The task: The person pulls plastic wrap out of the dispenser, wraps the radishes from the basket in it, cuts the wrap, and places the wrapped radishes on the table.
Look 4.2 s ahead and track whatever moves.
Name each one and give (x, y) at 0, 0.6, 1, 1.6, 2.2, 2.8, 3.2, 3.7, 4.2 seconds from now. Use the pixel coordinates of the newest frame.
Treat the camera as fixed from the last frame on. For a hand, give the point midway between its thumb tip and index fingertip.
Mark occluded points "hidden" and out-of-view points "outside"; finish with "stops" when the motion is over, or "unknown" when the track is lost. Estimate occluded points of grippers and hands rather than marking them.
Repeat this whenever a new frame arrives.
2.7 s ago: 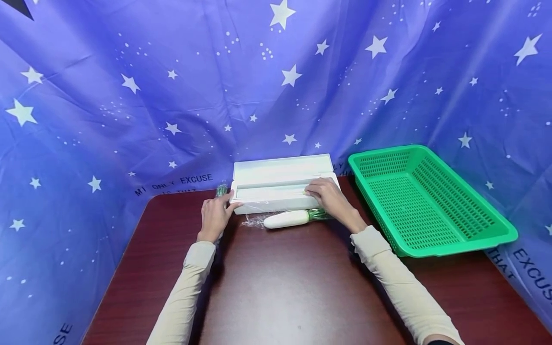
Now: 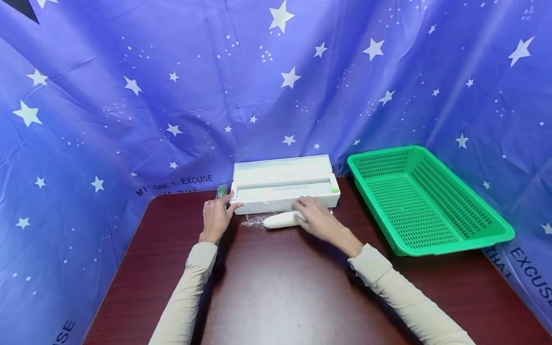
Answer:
white radish with green top: (292, 219) (292, 217) (292, 221) (290, 223) (290, 238) (286, 234) stops
sheet of clear plastic wrap: (285, 219) (286, 216) (286, 220) (286, 222) (284, 235) stops
left hand: (240, 199) (240, 199) (240, 199) (269, 212) (283, 239) (280, 240) (282, 233) stops
right hand: (298, 212) (292, 218) (292, 222) (293, 228) (289, 243) (291, 234) stops

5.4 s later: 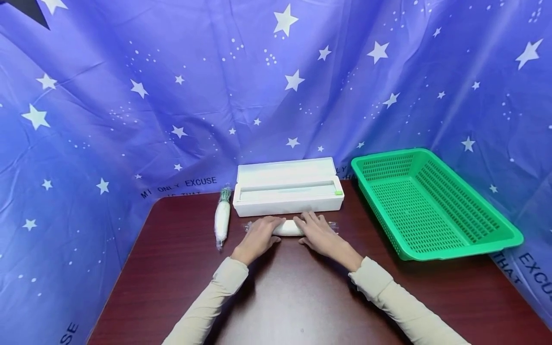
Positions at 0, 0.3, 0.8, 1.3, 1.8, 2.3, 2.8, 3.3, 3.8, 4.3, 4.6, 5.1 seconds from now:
white radish with green top: (292, 228) (292, 228) (294, 229) (293, 232) (293, 237) (294, 234) (296, 233) (296, 234) (292, 230) (290, 231) (283, 227) (276, 224)
sheet of clear plastic wrap: (291, 228) (292, 228) (292, 229) (291, 232) (290, 237) (293, 234) (294, 233) (294, 234) (289, 231) (288, 232) (280, 228) (273, 226)
left hand: (286, 231) (287, 230) (287, 230) (273, 235) (272, 237) (281, 229) (284, 239) (293, 235) (290, 234) (287, 235) (280, 233) (273, 230)
right hand: (300, 232) (301, 228) (310, 234) (313, 238) (320, 242) (317, 243) (322, 236) (312, 239) (304, 231) (304, 230) (308, 214) (319, 202)

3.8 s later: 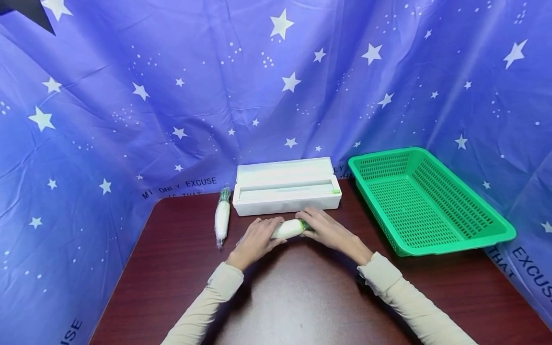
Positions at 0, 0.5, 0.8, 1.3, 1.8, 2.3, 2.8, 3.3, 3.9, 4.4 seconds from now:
white radish with green top: (291, 228) (289, 229) (282, 225) (275, 222) (265, 219) (245, 213) (220, 204) (208, 200) (208, 205) (207, 208)
sheet of clear plastic wrap: (288, 229) (286, 230) (279, 226) (272, 224) (263, 221) (243, 214) (219, 206) (207, 203) (207, 207) (207, 210)
left hand: (288, 232) (286, 233) (279, 231) (272, 228) (262, 224) (243, 216) (219, 211) (208, 209) (211, 211) (209, 214)
right hand: (302, 229) (303, 227) (306, 212) (317, 200) (332, 190) (333, 192) stops

